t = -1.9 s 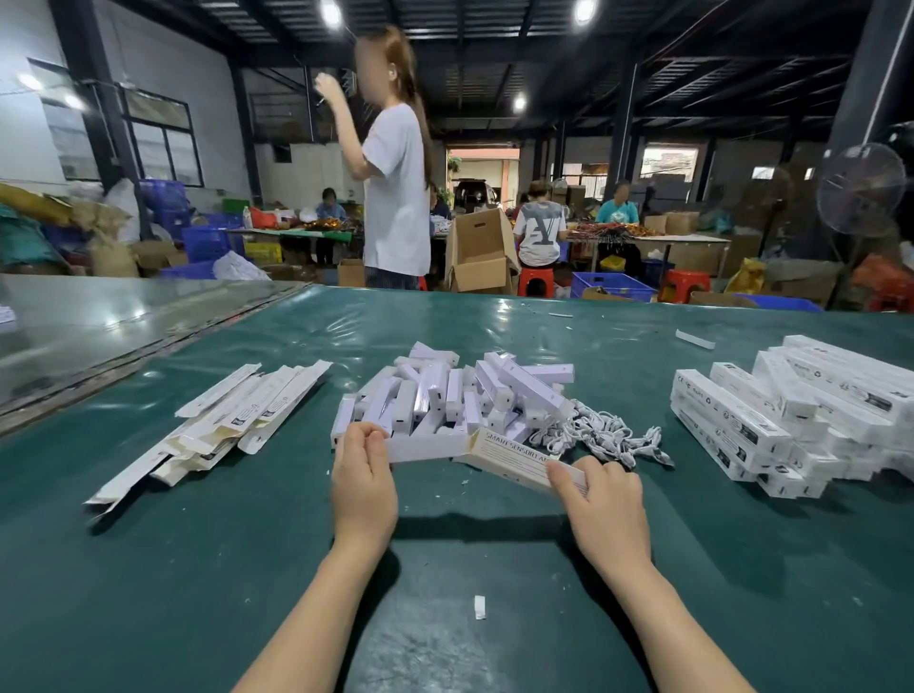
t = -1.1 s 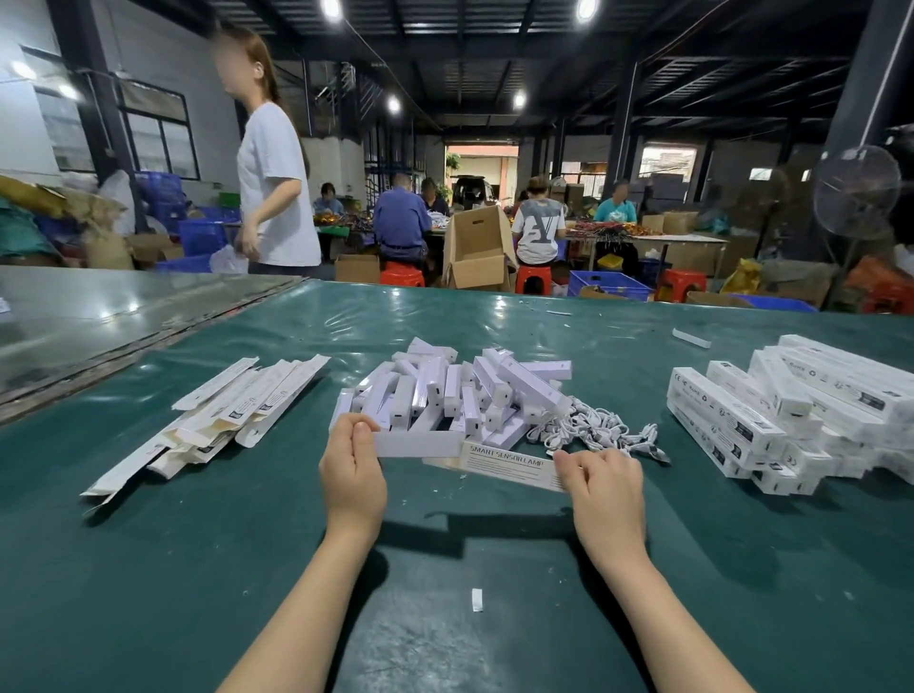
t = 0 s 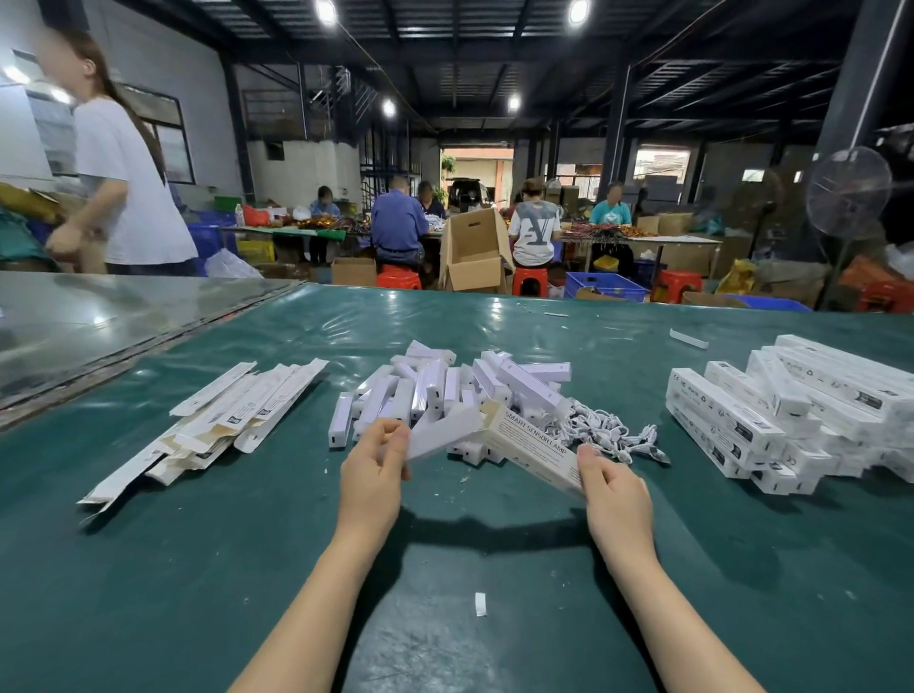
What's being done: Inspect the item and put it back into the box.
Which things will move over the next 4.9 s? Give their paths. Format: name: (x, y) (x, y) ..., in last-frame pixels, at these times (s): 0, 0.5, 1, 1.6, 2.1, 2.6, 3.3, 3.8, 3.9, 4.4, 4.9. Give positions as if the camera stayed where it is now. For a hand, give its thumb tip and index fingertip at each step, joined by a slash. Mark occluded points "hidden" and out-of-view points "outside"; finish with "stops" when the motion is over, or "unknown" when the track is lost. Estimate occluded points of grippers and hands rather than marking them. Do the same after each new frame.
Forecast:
white printed lamp box: (540, 451) (534, 466) (503, 462) (441, 487) (432, 519) (452, 525) (433, 518) stops
coiled white cable: hidden hidden hidden hidden hidden (575, 460) (537, 511) (544, 494) (538, 497) (535, 512) (540, 512)
white bar lamp: (528, 384) (528, 384) (528, 384) (528, 384) (528, 384) (563, 420) (573, 433) stops
left hand: (403, 426)/(413, 440) (411, 428)/(419, 441) (442, 424)/(421, 423) (422, 434)/(393, 435) (454, 511)/(476, 483) (497, 515)/(506, 487) (466, 511)/(536, 499) (461, 515)/(531, 509) (465, 515)/(531, 508) (484, 514)/(528, 503) (481, 515)/(537, 507)
right hand: (582, 443)/(586, 494) (580, 448)/(592, 498) (538, 468)/(532, 487) (461, 517)/(457, 503) (550, 466)/(567, 438) (580, 460)/(574, 465) (530, 512)/(523, 505) (536, 502)/(555, 501) (531, 508)/(550, 508) (530, 532)/(524, 497) (519, 517)/(517, 514)

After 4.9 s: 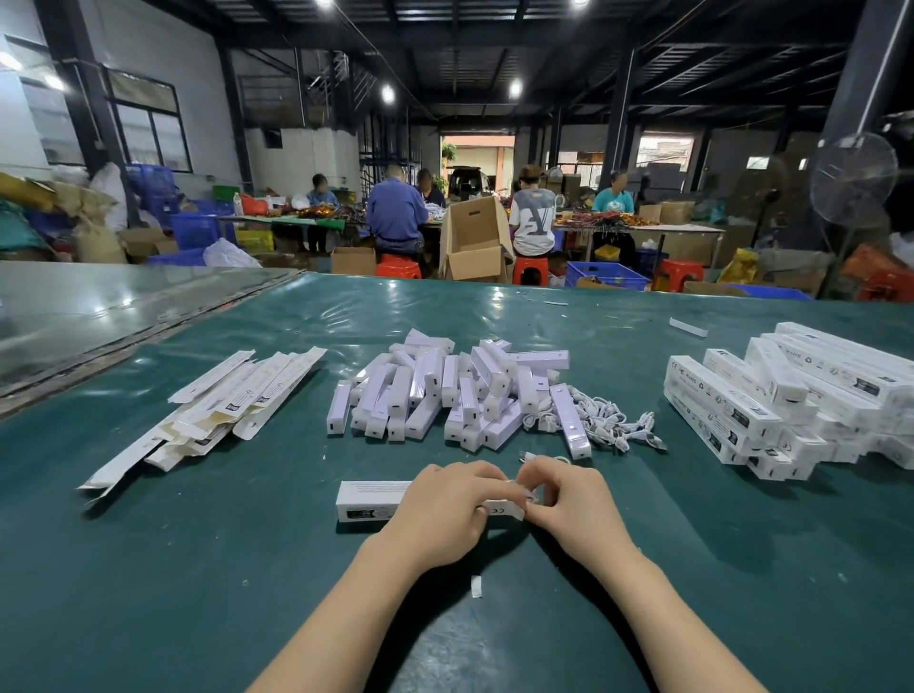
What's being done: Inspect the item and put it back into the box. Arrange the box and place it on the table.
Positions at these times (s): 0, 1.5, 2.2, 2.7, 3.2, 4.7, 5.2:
white printed lamp box: (430, 500) (428, 498) (419, 488) (420, 483) (424, 483) (442, 479) (454, 484)
left hand: (477, 500)/(533, 492) (506, 497)/(512, 452) (506, 474)/(506, 447) (502, 482)/(504, 448) (505, 498)/(505, 461) (532, 478)/(523, 449) (543, 490)/(544, 454)
right hand: (515, 501)/(513, 498) (515, 497)/(503, 492) (510, 486)/(511, 486) (501, 470)/(505, 443) (506, 472)/(516, 477) (522, 458)/(528, 466) (530, 473)/(483, 467)

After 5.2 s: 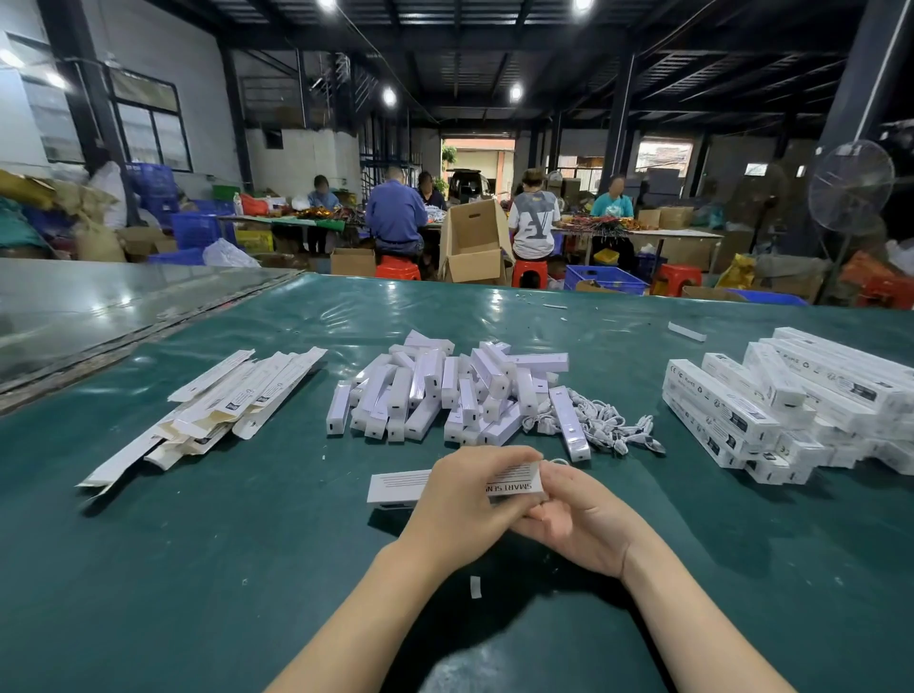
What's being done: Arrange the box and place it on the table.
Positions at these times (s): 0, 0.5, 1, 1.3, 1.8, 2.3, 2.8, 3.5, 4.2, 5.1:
white printed lamp box: (456, 484) (453, 486) (463, 484) (431, 488) (593, 356) (756, 388) (728, 408) stops
white printed lamp box: hidden hidden hidden hidden hidden hidden hidden hidden (216, 414) (591, 446)
coiled white cable: (558, 462) (558, 462) (558, 462) (558, 462) (558, 462) (558, 462) (535, 457) hidden hidden hidden
left hand: (544, 492)/(545, 456) (539, 488)/(542, 451) (545, 489)/(547, 439) (488, 502)/(517, 410) (475, 453)/(466, 414) (471, 468)/(473, 429) (471, 471)/(484, 445) (315, 425)/(284, 413) (252, 436)/(244, 420) (528, 475)/(525, 446)
right hand: (532, 475)/(484, 468) (532, 441)/(462, 446) (526, 430)/(476, 441) (509, 493)/(494, 475) (616, 403)/(643, 414) (764, 413)/(773, 384) (517, 480)/(522, 470) (539, 472)/(539, 455) (541, 473)/(534, 468) (588, 429)/(577, 429)

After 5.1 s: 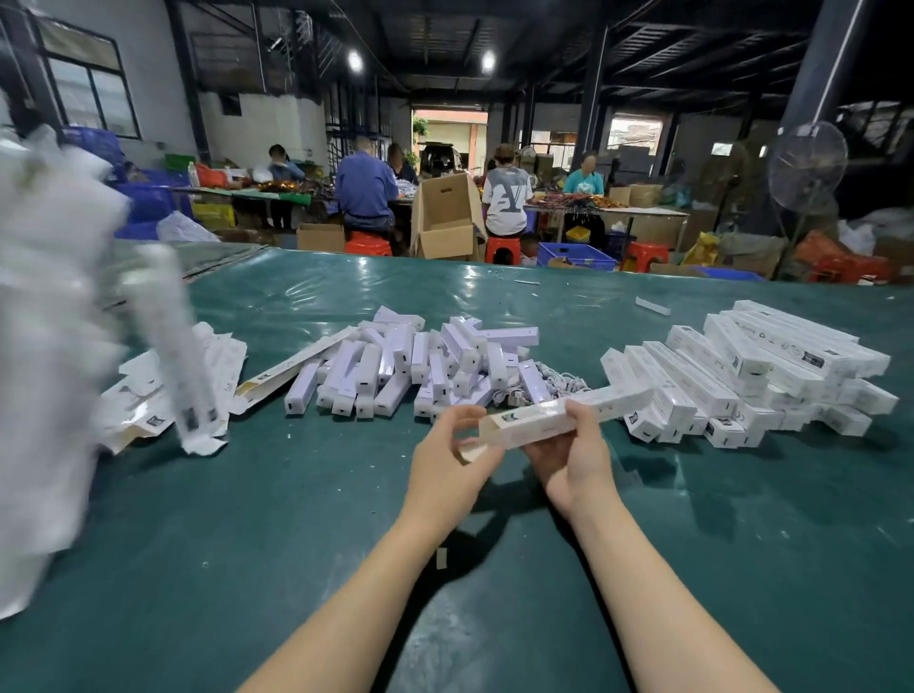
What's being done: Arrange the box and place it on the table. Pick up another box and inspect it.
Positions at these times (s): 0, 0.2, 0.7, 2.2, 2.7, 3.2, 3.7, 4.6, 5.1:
white printed lamp box: (560, 416) (563, 413) (545, 411) (545, 411) (548, 412) (544, 411) (546, 407) (521, 375) (562, 374)
left hand: (498, 446)/(494, 417) (480, 433)/(480, 426) (458, 418)/(447, 412) (448, 409)/(450, 406) (450, 407)/(453, 406) (451, 412)/(447, 408) (449, 403)/(467, 393) (433, 441)/(406, 426) (473, 393)/(463, 363)
right hand: (557, 399)/(546, 400) (543, 407)/(528, 396) (524, 414)/(497, 402) (518, 417)/(500, 397) (533, 428)/(510, 398) (531, 422)/(510, 396) (527, 408)/(509, 390) (514, 402)/(545, 405) (550, 385)/(543, 377)

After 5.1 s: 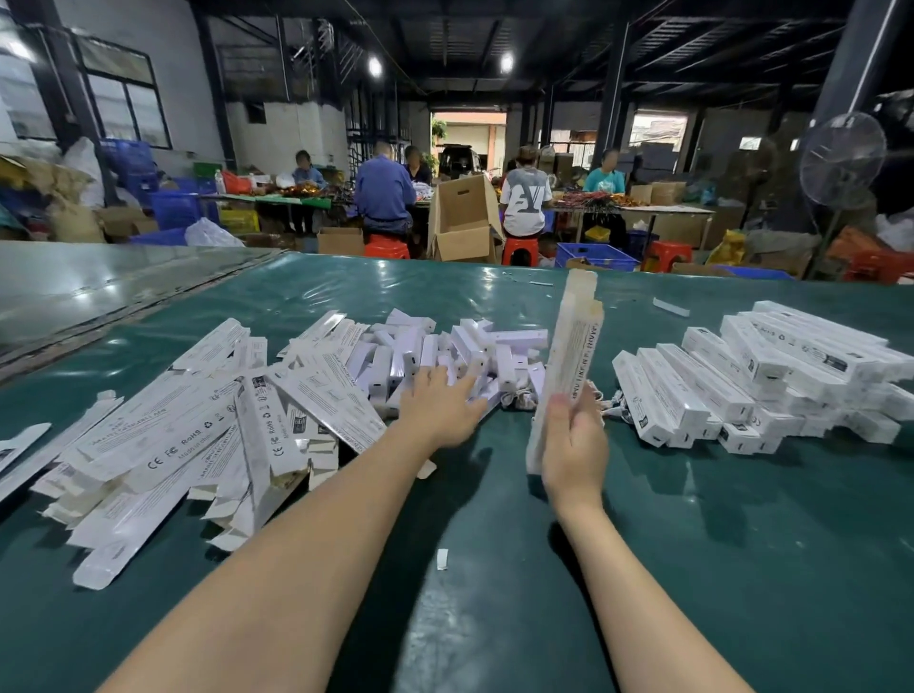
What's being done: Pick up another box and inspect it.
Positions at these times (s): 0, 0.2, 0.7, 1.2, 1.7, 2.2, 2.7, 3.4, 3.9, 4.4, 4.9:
white printed lamp box: (566, 379) (516, 416) (486, 451) (478, 472) (480, 463) (477, 469) (485, 472) (493, 466) (486, 477) (487, 475) (488, 450)
white bar lamp: hidden (443, 368) (385, 370) (360, 364) (364, 378) (364, 376) (385, 378) (420, 381) hidden hidden hidden
left hand: (479, 397)/(470, 367) (468, 383)/(455, 386) (392, 384)/(403, 382) (384, 362)/(384, 353) (385, 372)/(401, 380) (396, 386)/(394, 389) (415, 393)/(372, 365) (426, 378)/(414, 373) (410, 391)/(402, 393) (418, 373)/(411, 400) (514, 426)/(461, 377)
right hand: (552, 390)/(548, 381) (508, 412)/(513, 421) (483, 409)/(461, 436) (455, 433)/(452, 467) (468, 426)/(452, 455) (462, 434)/(450, 463) (463, 437)/(443, 467) (477, 432)/(452, 460) (457, 442)/(442, 474) (460, 437)/(449, 468) (485, 411)/(476, 425)

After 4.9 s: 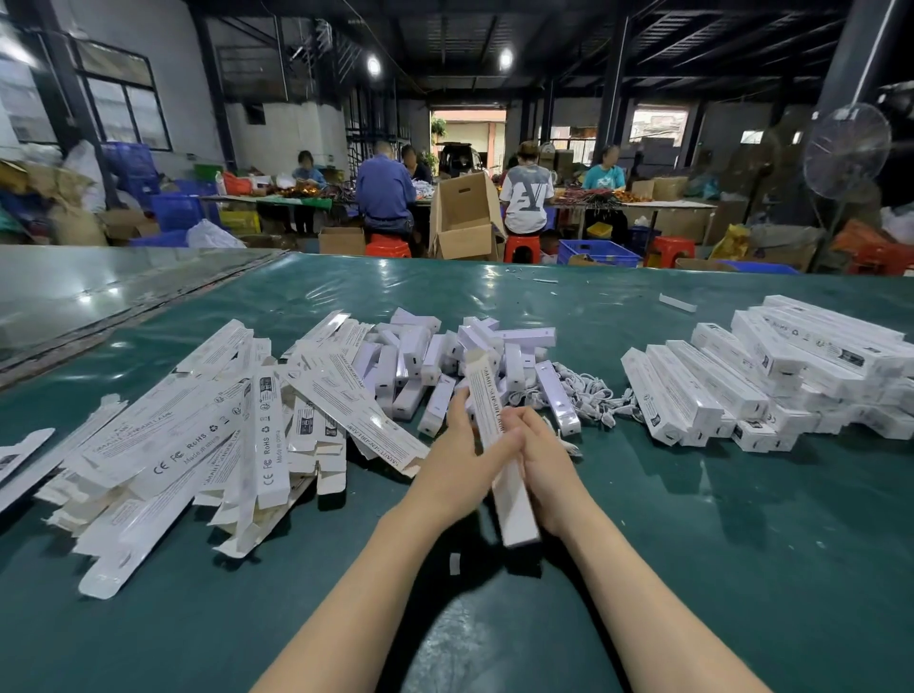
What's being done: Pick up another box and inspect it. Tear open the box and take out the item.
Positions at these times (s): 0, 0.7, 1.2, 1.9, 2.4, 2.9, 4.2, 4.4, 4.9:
white printed lamp box: (498, 450) (425, 479) (427, 478) (422, 481) (424, 480) (424, 481) (426, 464) stops
coiled white cable: (568, 447) (535, 441) (514, 438) (502, 430) (507, 430) (513, 457) hidden hidden hidden
white bar lamp: (557, 396) (587, 423) stops
left hand: (525, 425)/(469, 376) (471, 472)/(479, 443) (474, 468)/(485, 436) (499, 420)/(489, 434) (508, 428)/(508, 428) (480, 467)/(524, 451) (490, 452)/(497, 412) (488, 445)/(491, 402) (488, 453)/(498, 406)
right hand: (495, 411)/(486, 425) (556, 455)/(547, 452) (530, 468)/(486, 455) (494, 444)/(494, 431) (506, 437)/(509, 429) (510, 461)/(515, 432) (503, 442)/(511, 437) (512, 445)/(504, 429) (522, 455)/(513, 421)

